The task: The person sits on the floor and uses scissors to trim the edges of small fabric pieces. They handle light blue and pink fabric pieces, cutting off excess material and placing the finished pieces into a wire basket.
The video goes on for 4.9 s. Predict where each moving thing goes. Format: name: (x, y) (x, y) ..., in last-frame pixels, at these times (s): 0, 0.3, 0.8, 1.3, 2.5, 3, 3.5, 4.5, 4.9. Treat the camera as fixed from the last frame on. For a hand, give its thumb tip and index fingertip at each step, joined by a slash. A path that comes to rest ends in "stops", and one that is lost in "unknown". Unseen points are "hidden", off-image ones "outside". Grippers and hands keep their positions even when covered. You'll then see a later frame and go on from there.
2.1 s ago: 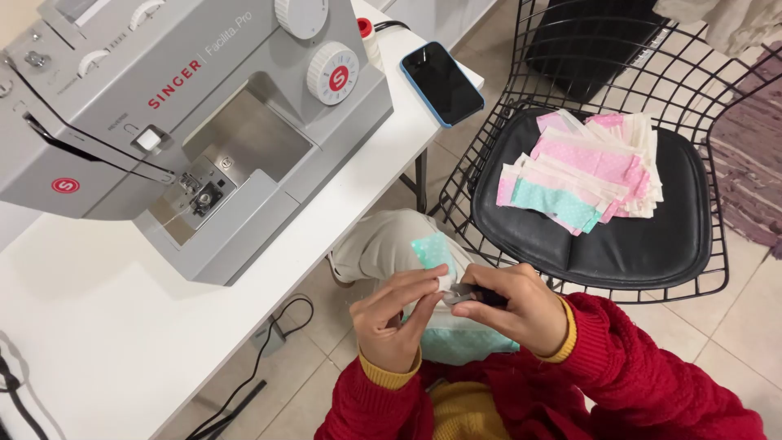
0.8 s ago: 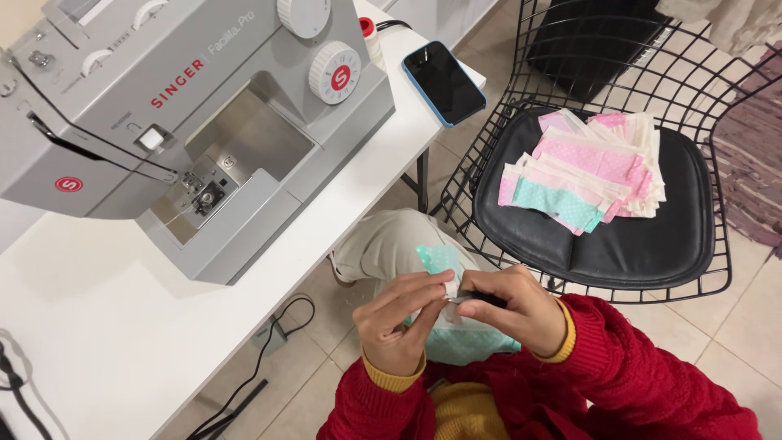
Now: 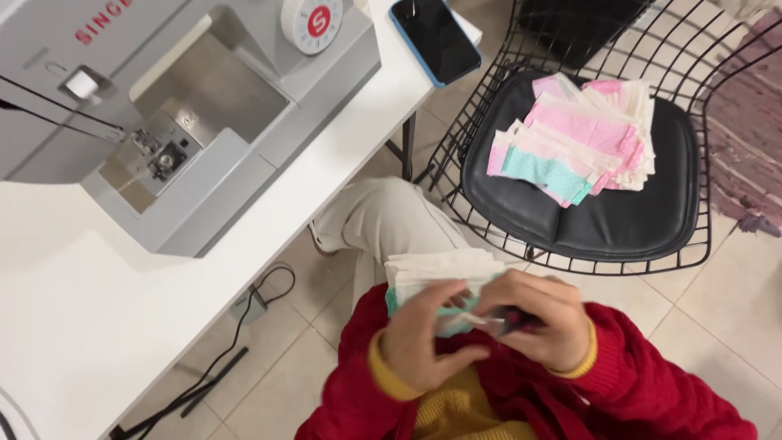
dark-handled thread snips: (507, 320) (568, 315) (555, 148) (566, 139) (505, 256) (505, 257) (502, 259) stops
light blue fabric piece with white edge: (464, 318) (479, 331) (461, 319) stops
light blue fabric piece with white edge: (549, 172) (549, 172) (532, 165) (544, 161) (467, 267) (471, 266) (472, 268) stops
left hand: (484, 351)/(463, 289) (428, 340)/(430, 320) (403, 300)/(400, 285) (393, 266)/(394, 253) (457, 240)/(461, 233) (456, 241)/(461, 233) (456, 245)/(462, 239) (458, 254)/(463, 242) (460, 256)/(464, 245)
right hand: (488, 325)/(486, 304) (542, 313)/(553, 307) (540, 150)/(546, 143) (547, 143)/(560, 138) (480, 264)/(488, 250) (478, 266)/(487, 256) (478, 266)/(487, 256) (477, 266)/(483, 262) (477, 261)/(485, 269)

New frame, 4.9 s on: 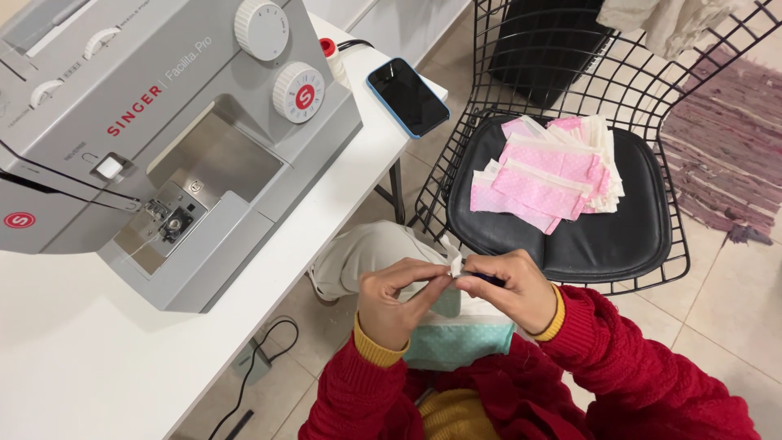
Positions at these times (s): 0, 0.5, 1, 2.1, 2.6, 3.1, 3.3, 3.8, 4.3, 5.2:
dark-handled thread snips: (479, 277) (478, 280) (478, 282) (502, 253) (485, 247) (475, 251) (470, 247) (457, 239) (450, 287) (461, 284)
light blue fabric piece with white edge: (448, 284) (448, 284) (447, 289) (442, 298) (421, 286) (433, 282) (433, 286) (426, 289) (423, 283) (442, 265)
left hand: (443, 279)/(445, 268) (443, 281)/(447, 270) (443, 282)/(448, 269) (428, 281)/(432, 275) (351, 309)/(366, 293) (409, 282)/(411, 280) (418, 286)/(417, 285) (418, 288)/(415, 279) (419, 290)/(412, 282) (440, 291)/(440, 276)
right hand: (461, 282)/(470, 289) (461, 289)/(468, 285) (462, 289)/(473, 290) (467, 293)/(465, 249) (460, 266)/(457, 254) (447, 273)/(444, 261) (441, 262)/(440, 253) (441, 254)/(440, 236) (434, 303)/(441, 288) (453, 293)/(460, 288)

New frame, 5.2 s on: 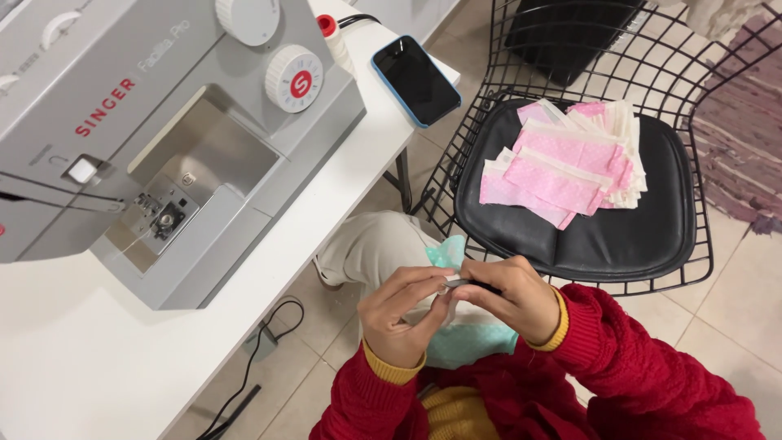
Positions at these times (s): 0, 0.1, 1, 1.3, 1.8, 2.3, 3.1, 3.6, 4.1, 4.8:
dark-handled thread snips: (467, 285) (474, 281) (481, 290) (479, 295) (482, 295) (481, 292) (508, 288) (558, 319) (556, 158) (552, 169)
light blue fabric piece with white edge: (447, 266) (451, 267) (459, 262) (460, 265) (463, 271) (465, 272) (457, 275) (468, 342) stops
pink fabric piece with white edge: (555, 182) (555, 182) (555, 182) (555, 182) (555, 182) (555, 182) (555, 182) (555, 182) (526, 166) (514, 188)
left hand: (443, 293)/(444, 278) (446, 293)/(450, 275) (445, 287)/(441, 283) (448, 287)/(444, 276) (448, 291)/(448, 278) (449, 293)/(451, 280) (440, 298)/(442, 285) (427, 352)/(417, 337) (401, 308)/(391, 284) (419, 278)/(413, 255)
right hand: (458, 294)/(466, 289) (464, 287)/(473, 282) (464, 305)/(471, 291) (459, 307)/(462, 291) (464, 303)/(459, 310) (469, 299)/(475, 320) (464, 319)/(470, 270) (530, 320)/(537, 312) (541, 161)/(549, 153) (525, 179)/(535, 177)

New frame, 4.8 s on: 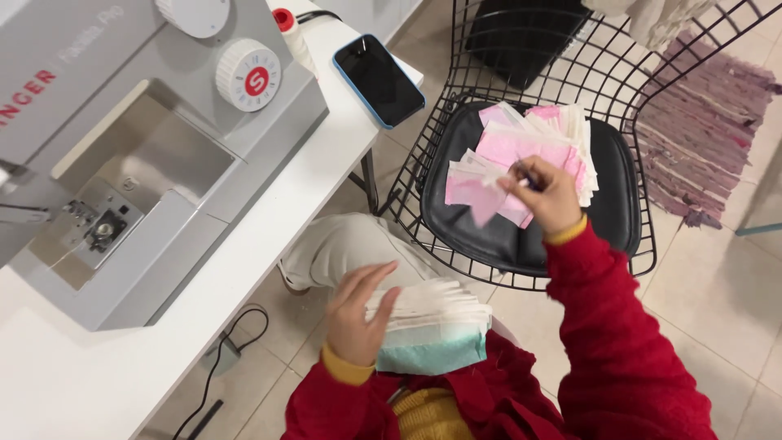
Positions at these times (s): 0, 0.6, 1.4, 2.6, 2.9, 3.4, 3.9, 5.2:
dark-handled thread snips: (528, 177) (473, 300) (440, 306) (457, 307) (456, 307) (456, 310) (459, 314) (463, 264)
pink fabric piece with white edge: (491, 196) (410, 317) (408, 325) (422, 337) (423, 338) (424, 343) (422, 339) (424, 306)
left hand: (395, 288)/(389, 263) (405, 290)/(410, 281) (408, 304)/(418, 292) (413, 317)/(412, 307) (414, 318)/(412, 308) (414, 320)/(412, 309) (413, 320)/(412, 308) (405, 301)/(402, 294)
right hand: (501, 187)/(511, 185) (468, 301)/(457, 289) (444, 317)/(439, 329) (439, 318)/(448, 311) (438, 323)/(444, 312) (438, 326)/(440, 311) (446, 336)/(448, 313) (438, 288)/(434, 256)

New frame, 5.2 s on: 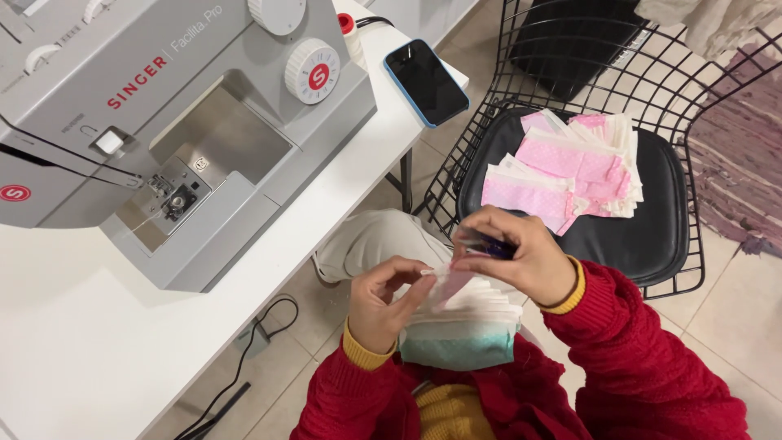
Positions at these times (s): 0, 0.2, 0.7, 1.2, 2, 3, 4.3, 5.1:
dark-handled thread snips: (486, 246) (480, 242) (468, 285) (462, 289) (472, 286) (471, 292) (509, 313) (554, 207)
pink fabric piece with white edge: (448, 281) (449, 277) (447, 262) (440, 266) (451, 265) (459, 265) (470, 308) (453, 342)
left hand: (430, 280)/(427, 273) (438, 290)/(438, 281) (433, 291)/(429, 281) (432, 293)/(432, 280) (449, 290)/(451, 275) (440, 285)/(440, 275) (476, 339)/(456, 287) (403, 328)/(379, 298)
right hand: (462, 268)/(459, 238) (455, 259)/(454, 236) (459, 292)/(460, 271) (450, 305)/(457, 289) (460, 297)/(466, 289) (455, 304)/(466, 294) (499, 320)/(493, 303) (533, 206)/(540, 200)

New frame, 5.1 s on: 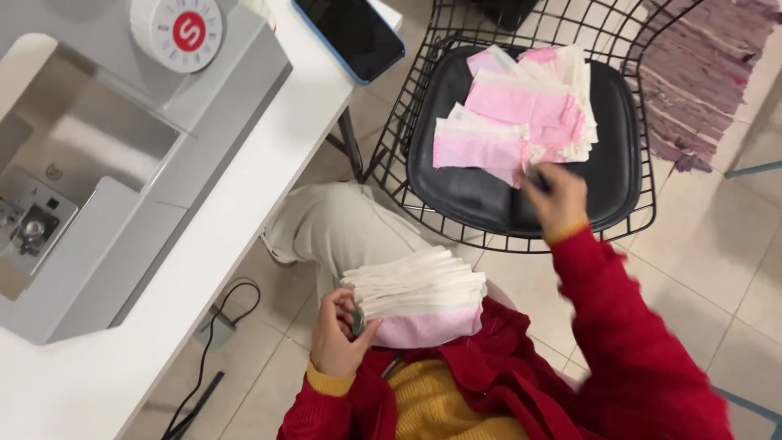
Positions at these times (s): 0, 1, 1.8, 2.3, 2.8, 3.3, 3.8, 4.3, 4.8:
dark-handled thread snips: (536, 178) (517, 175) (478, 250) (437, 262) (462, 253) (477, 214) (418, 241) (430, 293) (430, 296)
pink fabric piece with white edge: (479, 148) (468, 200) (411, 298) (389, 271) (401, 266) (405, 251) (401, 301) (398, 281) (398, 288)
left hand: (380, 322)/(352, 293) (431, 241)/(426, 212) (412, 289)/(405, 286) (398, 321)/(392, 326) (342, 276)/(372, 244) (383, 277)/(377, 270) (395, 303)/(394, 294) (391, 302)/(384, 293) (398, 306)/(391, 296)
right hand: (515, 178)/(522, 172) (493, 180)/(495, 171) (463, 262)/(466, 237) (432, 254)/(396, 265) (425, 271)/(451, 277) (434, 227)/(430, 224) (395, 261)/(390, 259) (415, 314)/(423, 292) (414, 312)/(428, 303)

